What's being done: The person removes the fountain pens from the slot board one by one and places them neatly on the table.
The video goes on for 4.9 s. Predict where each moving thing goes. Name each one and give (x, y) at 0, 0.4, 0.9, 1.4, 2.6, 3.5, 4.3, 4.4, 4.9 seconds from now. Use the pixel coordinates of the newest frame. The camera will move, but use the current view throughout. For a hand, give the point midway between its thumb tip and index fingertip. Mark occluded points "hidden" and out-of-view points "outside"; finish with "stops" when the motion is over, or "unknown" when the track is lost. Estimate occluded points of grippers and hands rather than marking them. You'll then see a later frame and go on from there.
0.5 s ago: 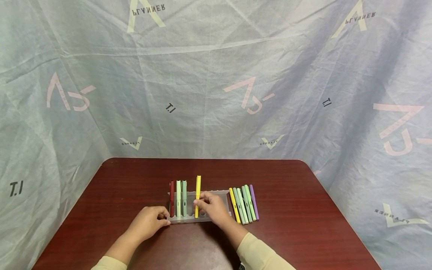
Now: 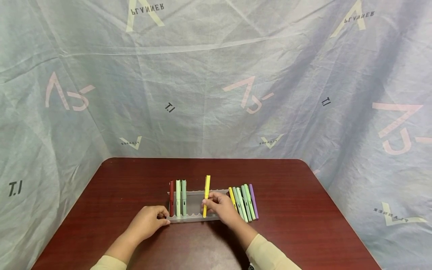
yellow fountain pen: (207, 197) (214, 198) (223, 198) (232, 197) (260, 195) (257, 201) stops
right hand: (205, 202) (212, 203) (222, 202) (232, 201) (260, 198) (260, 204) (260, 202) (260, 201) (251, 191)

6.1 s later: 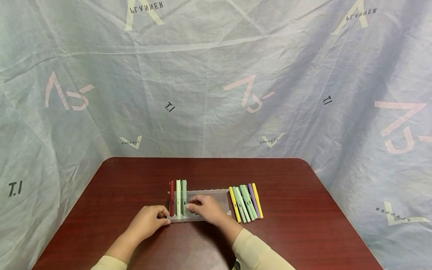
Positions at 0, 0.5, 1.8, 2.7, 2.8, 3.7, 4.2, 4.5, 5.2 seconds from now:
sage green fountain pen: (184, 197) (184, 197) (199, 199) (218, 198) (220, 198) (238, 196) (254, 195) (262, 195) (263, 200)
right hand: (189, 204) (186, 206) (199, 204) (218, 203) (220, 203) (239, 201) (255, 197) (262, 197) (265, 201)

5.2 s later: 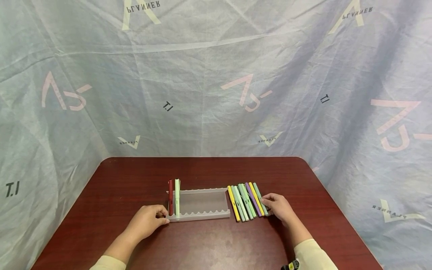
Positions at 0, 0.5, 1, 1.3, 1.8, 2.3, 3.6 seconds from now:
right hand: (263, 199) (263, 200) (264, 197) (258, 190) (228, 197) (199, 202) (179, 201)

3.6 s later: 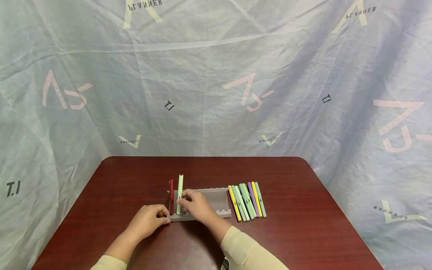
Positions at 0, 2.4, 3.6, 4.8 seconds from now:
pale mint fountain pen: (180, 194) (227, 194) (269, 190) (265, 199)
right hand: (180, 201) (227, 199) (269, 191) (266, 201)

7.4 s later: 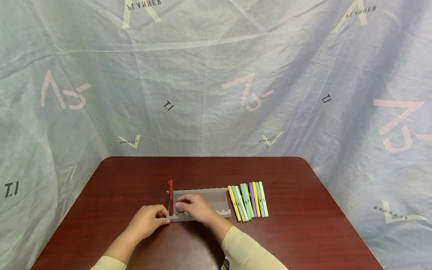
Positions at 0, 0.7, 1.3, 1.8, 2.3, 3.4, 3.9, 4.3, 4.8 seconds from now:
dark red fountain pen: (171, 198) (172, 198) (184, 197) (194, 197) (205, 197) (244, 190) (259, 190) (269, 192) (269, 199)
right hand: (178, 204) (173, 207) (184, 203) (195, 203) (206, 201) (245, 193) (260, 193) (269, 195) (270, 198)

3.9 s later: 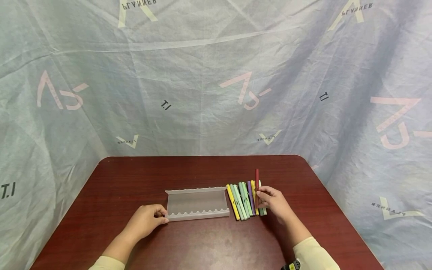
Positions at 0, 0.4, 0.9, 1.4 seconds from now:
dark red fountain pen: (257, 189) (267, 190) (267, 198) hidden
right hand: (259, 192) (268, 193) (269, 197) unknown

